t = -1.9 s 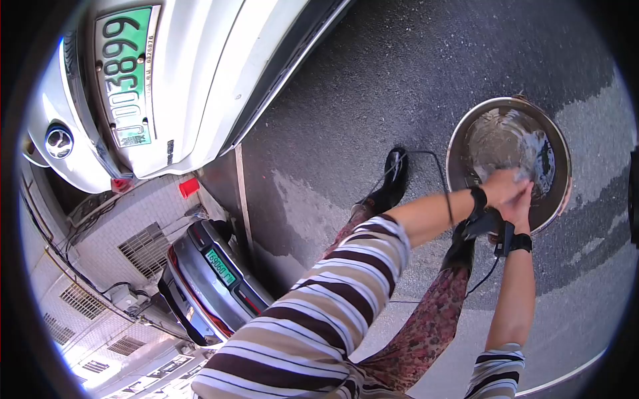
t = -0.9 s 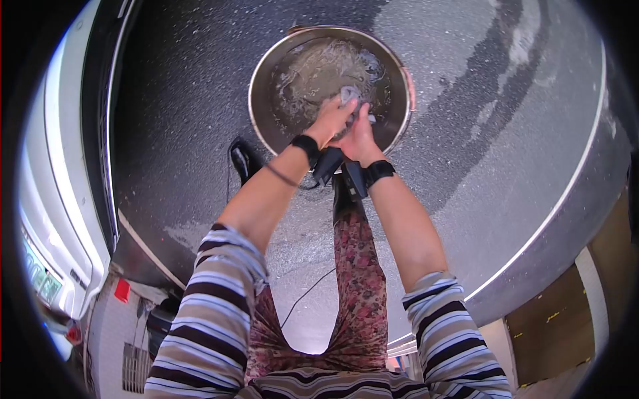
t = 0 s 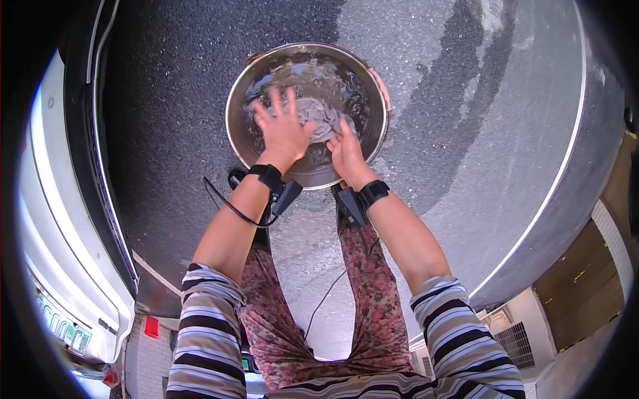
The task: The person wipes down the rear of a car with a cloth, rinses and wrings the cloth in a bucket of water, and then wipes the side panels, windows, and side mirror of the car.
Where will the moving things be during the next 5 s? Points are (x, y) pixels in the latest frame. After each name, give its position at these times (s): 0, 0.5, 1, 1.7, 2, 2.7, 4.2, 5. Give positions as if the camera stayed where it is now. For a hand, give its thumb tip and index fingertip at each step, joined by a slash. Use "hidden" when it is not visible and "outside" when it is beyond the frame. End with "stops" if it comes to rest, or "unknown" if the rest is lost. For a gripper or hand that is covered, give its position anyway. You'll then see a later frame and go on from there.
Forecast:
light gray cloth: (319, 120) (321, 131) (328, 231) outside hidden hidden hidden hidden
left hand: (315, 125)/(289, 92) (309, 144)/(306, 132) (287, 264)/(328, 223) unknown
right hand: (341, 118)/(331, 118) (337, 118)/(345, 121) (343, 149)/(303, 168) unknown

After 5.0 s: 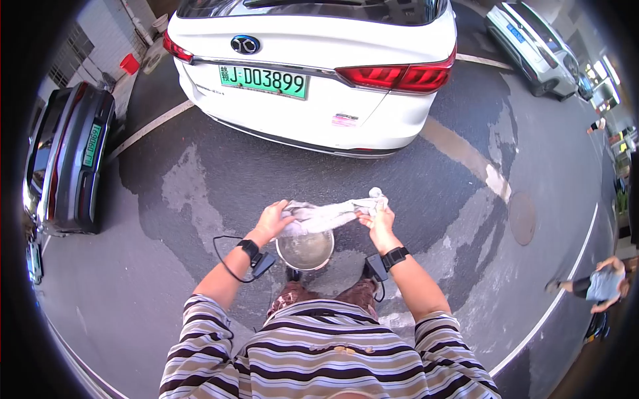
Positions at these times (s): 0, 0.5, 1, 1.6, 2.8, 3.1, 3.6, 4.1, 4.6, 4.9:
light gray cloth: (329, 214) (421, 205) (411, 166) (424, 147) (367, 88) (361, 84) (439, 79) (455, 61) (462, 37) (453, 31)
left hand: (292, 218)/(287, 207) (379, 230)/(394, 223) (383, 200)/(378, 185) (408, 141)/(404, 154) (346, 71)/(339, 81) (361, 71)/(352, 78) (437, 74)/(428, 79) (471, 61)/(464, 47) (454, 53)/(450, 37) (454, 51)/(450, 36)
right hand: (380, 198)/(371, 198) (438, 174)/(424, 176) (437, 140)/(417, 154) (433, 122)/(424, 141) (452, 62)/(451, 56) (458, 77)/(456, 75) (464, 84)/(463, 86) (455, 59)/(450, 64) (458, 42)/(456, 36) (455, 45)/(448, 35)

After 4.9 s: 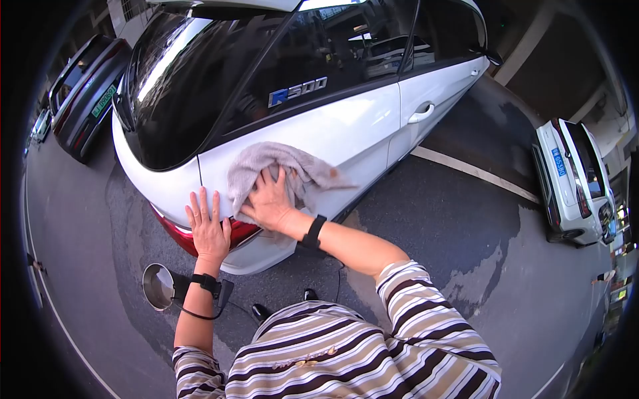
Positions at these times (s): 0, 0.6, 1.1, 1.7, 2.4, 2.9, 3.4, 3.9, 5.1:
light gray cloth: (280, 170) (284, 181) (255, 237) (248, 257) (184, 267) (189, 247) (180, 239) (160, 198) (170, 207)
left hand: (224, 220)/(216, 192) (216, 218)/(213, 196) (161, 290)/(156, 279) (172, 349)/(171, 344) (155, 331)/(157, 330) (134, 308)/(135, 306) (117, 293)/(120, 292) (111, 271)/(113, 272) (116, 254)/(118, 256)
right hand: (242, 207)/(244, 181) (267, 225)/(258, 207) (256, 244)/(244, 250) (247, 243)/(243, 254) (182, 276)/(186, 267) (200, 257)/(201, 255) (180, 224)/(184, 223) (159, 189)/(160, 188) (170, 204)/(173, 203)

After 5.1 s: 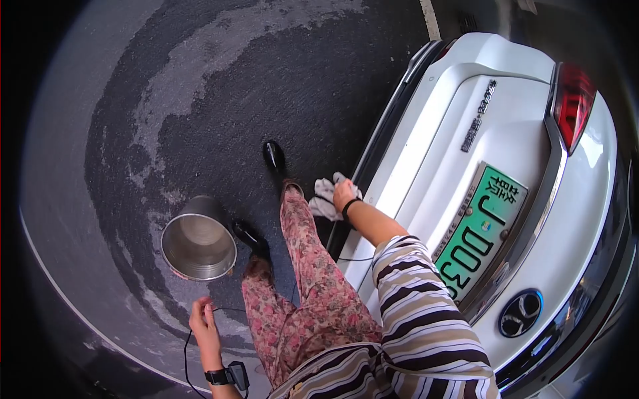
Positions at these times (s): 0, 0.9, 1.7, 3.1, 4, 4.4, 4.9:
light gray cloth: (329, 197) (369, 172) (449, 52) (426, 35) (396, 41) (434, 56) (393, 142)
left hand: (207, 305)/(208, 301) (211, 110)/(213, 112) (449, 35)/(449, 56) (438, 40)/(427, 43) (420, 30)/(412, 29) (430, 72)/(432, 80) (459, 137)/(462, 153)
right hand: (336, 202)/(338, 198) (380, 162)/(372, 161) (457, 43)/(456, 51) (438, 41)/(439, 41) (396, 74)/(392, 79) (436, 78)/(432, 60) (398, 152)/(403, 150)

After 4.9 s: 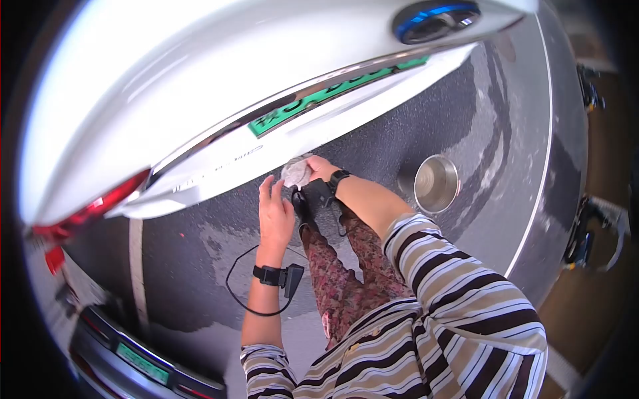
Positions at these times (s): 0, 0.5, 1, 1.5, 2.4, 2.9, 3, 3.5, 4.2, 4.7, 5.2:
light gray cloth: (296, 173) (381, 128) (453, 119) (460, 125) (445, 70) (475, 45) (481, 45) (507, 37) (511, 27) (513, 11) outside
metal bucket: (435, 184) (435, 184) (435, 184) (435, 184) (431, 192) (436, 191) (437, 190) (435, 190) (482, 170) (503, 126) (502, 58)
left hand: (282, 203)/(281, 181) (364, 164)/(368, 141) (460, 141)/(452, 116) (458, 129)/(460, 128) (442, 74)/(438, 70) (475, 47)/(472, 42) (482, 42)/(481, 38) (509, 31)/(506, 29) (513, 30)/(510, 27) (517, 14)/(513, 13) outside
right hand: (295, 160)/(288, 156) (389, 123)/(383, 119) (455, 119)/(444, 112) (462, 174)/(451, 169) (456, 195)/(460, 196) (461, 193)/(462, 198) (463, 192)/(462, 198) (455, 196)/(452, 200) (502, 172)/(501, 176) (514, 127)/(513, 128) (515, 58)/(514, 58)

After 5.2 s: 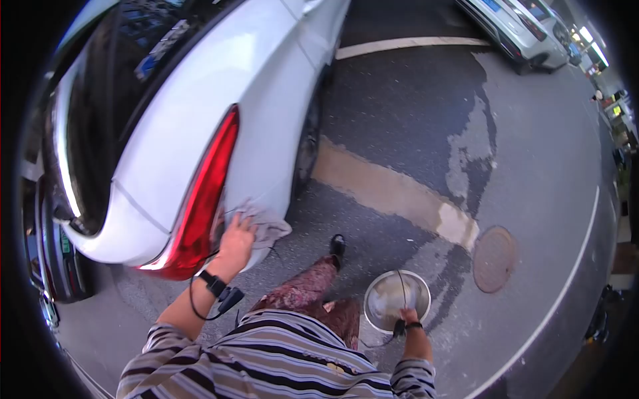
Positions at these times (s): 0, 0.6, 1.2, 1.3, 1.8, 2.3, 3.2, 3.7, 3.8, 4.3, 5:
light gray cloth: (260, 225) (300, 273) (343, 267) (347, 252) (366, 213) (396, 171) (381, 183) (394, 173) (396, 171) (392, 181) (399, 174)
metal bucket: (396, 302) (398, 196) (384, 175) stops
left hand: (245, 242)/(253, 227) (305, 292)/(299, 282) (350, 282)/(339, 274) (355, 268)/(344, 262) (369, 220)/(357, 216) (399, 173)/(377, 171) (389, 178)/(372, 182) (395, 168)/(396, 170) (397, 164)/(397, 166) (382, 181)/(373, 188) (398, 168)/(396, 170)
right hand: (399, 315)/(399, 313) (407, 205)/(408, 204) (399, 176)/(401, 174) (400, 176)/(402, 174) (405, 190)/(402, 183) (402, 162)/(398, 162) (392, 170)/(391, 180) (390, 165)/(385, 176) (390, 165)/(387, 175) (398, 173)/(398, 178) (393, 169)/(390, 174)

